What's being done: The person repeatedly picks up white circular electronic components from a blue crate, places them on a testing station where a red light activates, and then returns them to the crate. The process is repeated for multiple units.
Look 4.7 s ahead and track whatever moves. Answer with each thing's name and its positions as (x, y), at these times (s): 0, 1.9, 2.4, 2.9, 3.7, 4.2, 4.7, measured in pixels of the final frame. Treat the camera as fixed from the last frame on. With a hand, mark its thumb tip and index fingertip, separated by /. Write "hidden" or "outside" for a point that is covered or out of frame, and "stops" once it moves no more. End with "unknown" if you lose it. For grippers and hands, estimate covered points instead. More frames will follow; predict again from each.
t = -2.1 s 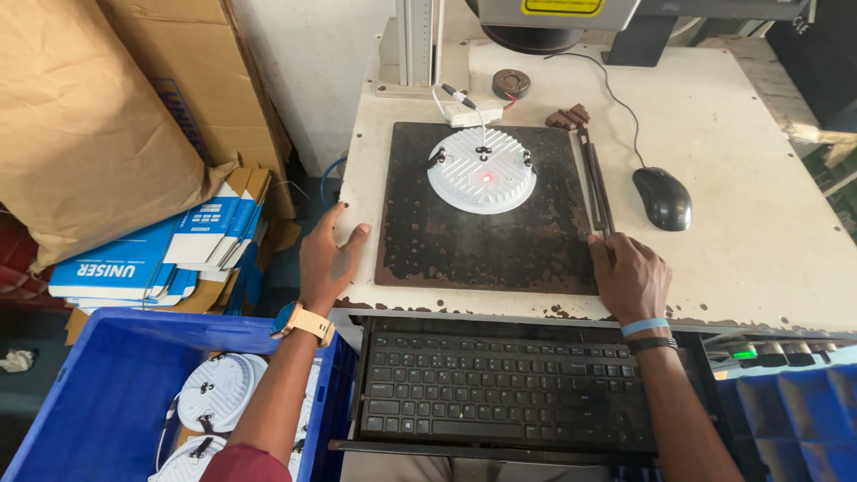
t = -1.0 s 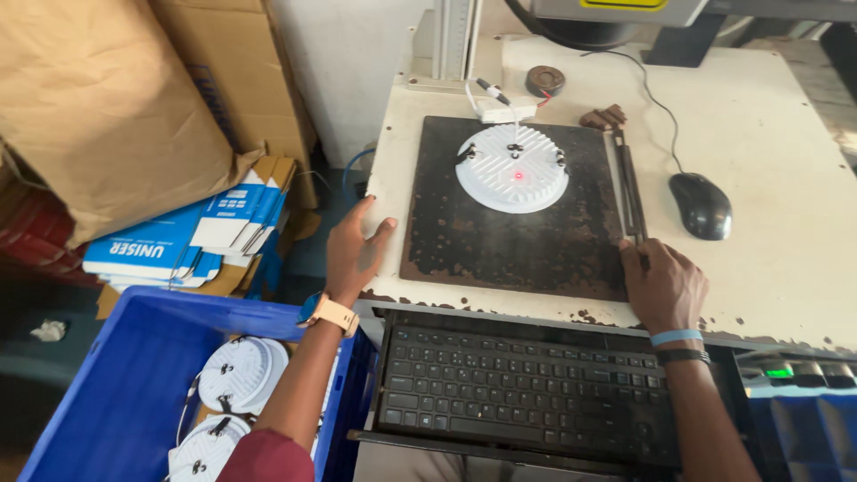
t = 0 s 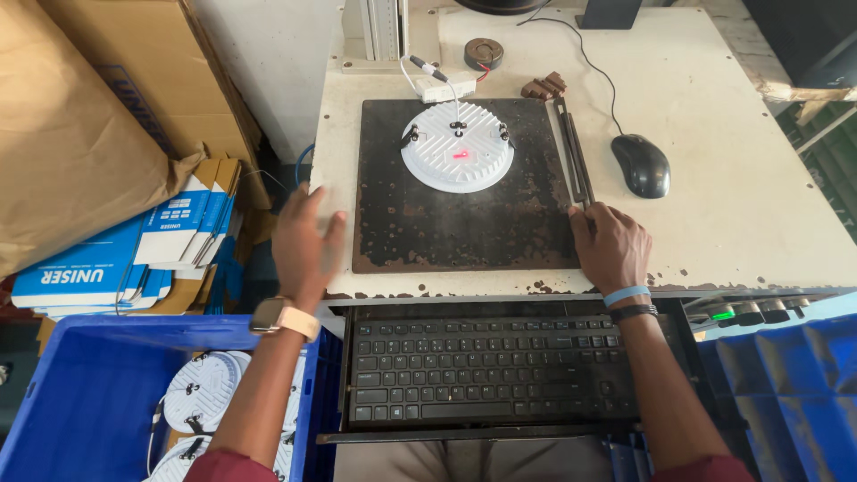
white round LED downlight with driver: (457, 146) outside outside hidden hidden hidden hidden
left hand: (345, 209)/(323, 183) outside outside (289, 257)/(248, 222) unknown

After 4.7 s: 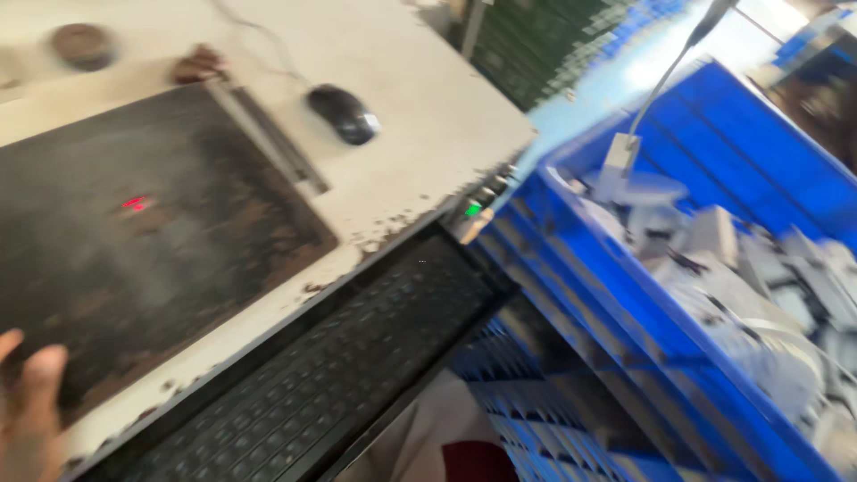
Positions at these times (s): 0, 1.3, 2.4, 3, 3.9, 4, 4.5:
white round LED downlight with driver: (620, 155) (153, 196) (140, 176) (138, 177) (129, 189) stops
left hand: (71, 337)/(39, 329) (156, 250)/(51, 193) (134, 225)/(37, 183) (139, 225)/(34, 182) (22, 341)/outside (26, 342)/outside (37, 345)/(3, 342)
right hand: (701, 104)/(701, 60) (221, 232)/(209, 136) (204, 210)/(207, 131) (205, 208)/(206, 128) (396, 360)/(396, 340) (392, 349)/(393, 328) (319, 183)/(333, 186)

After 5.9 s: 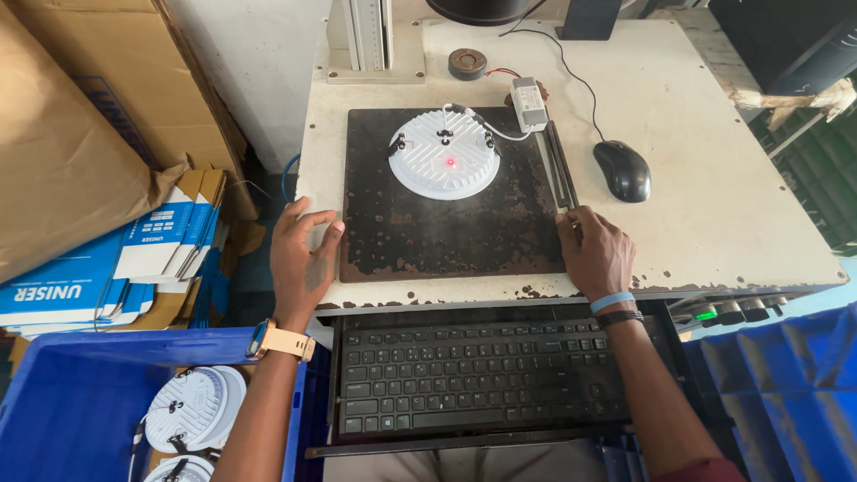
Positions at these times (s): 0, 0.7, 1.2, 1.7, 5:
left hand: (342, 227)/(332, 218) (343, 227)/(334, 219) (347, 228)/(336, 220) (388, 211)/(386, 202) unknown
right hand: (561, 217)/(569, 223) (561, 217)/(570, 223) (561, 217)/(570, 224) (561, 217)/(570, 224) outside

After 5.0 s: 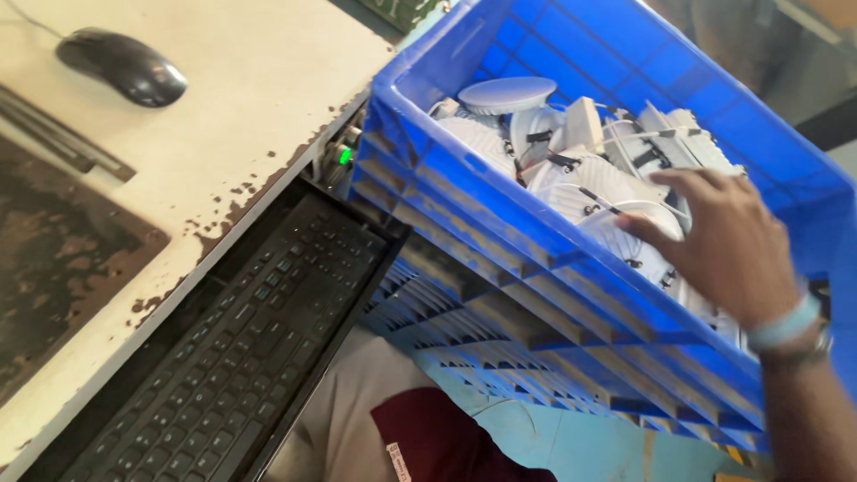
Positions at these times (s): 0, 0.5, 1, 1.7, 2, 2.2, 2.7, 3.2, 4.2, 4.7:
white round LED downlight with driver: (643, 244) (722, 149) (427, 189) outside outside outside outside outside outside outside
right hand: (621, 238)/(641, 192) (701, 155)/(727, 99) unknown

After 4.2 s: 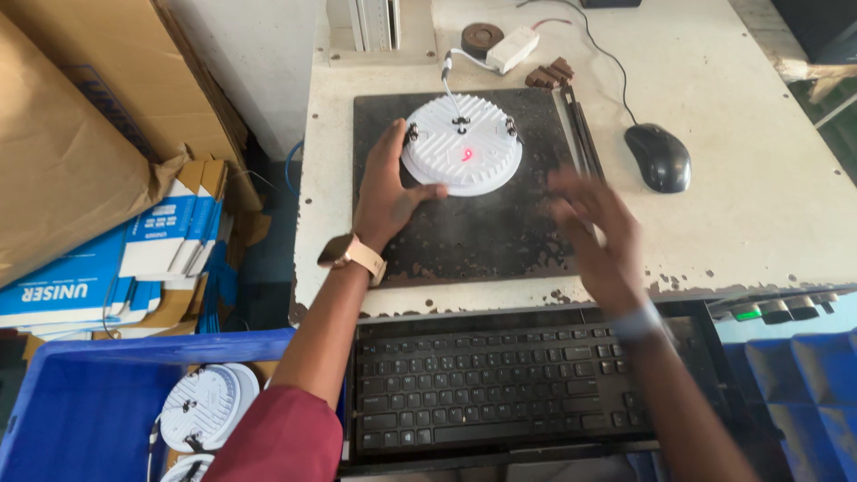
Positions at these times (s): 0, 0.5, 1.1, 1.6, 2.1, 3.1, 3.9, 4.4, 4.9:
left hand: (451, 196)/(399, 121) (363, 216)/(340, 188) (350, 234)/(320, 214) (352, 235)/(325, 217) stops
right hand: (554, 212)/(567, 173) (582, 425)/(587, 391) (616, 231)/(616, 228) (607, 219)/(612, 217) stops

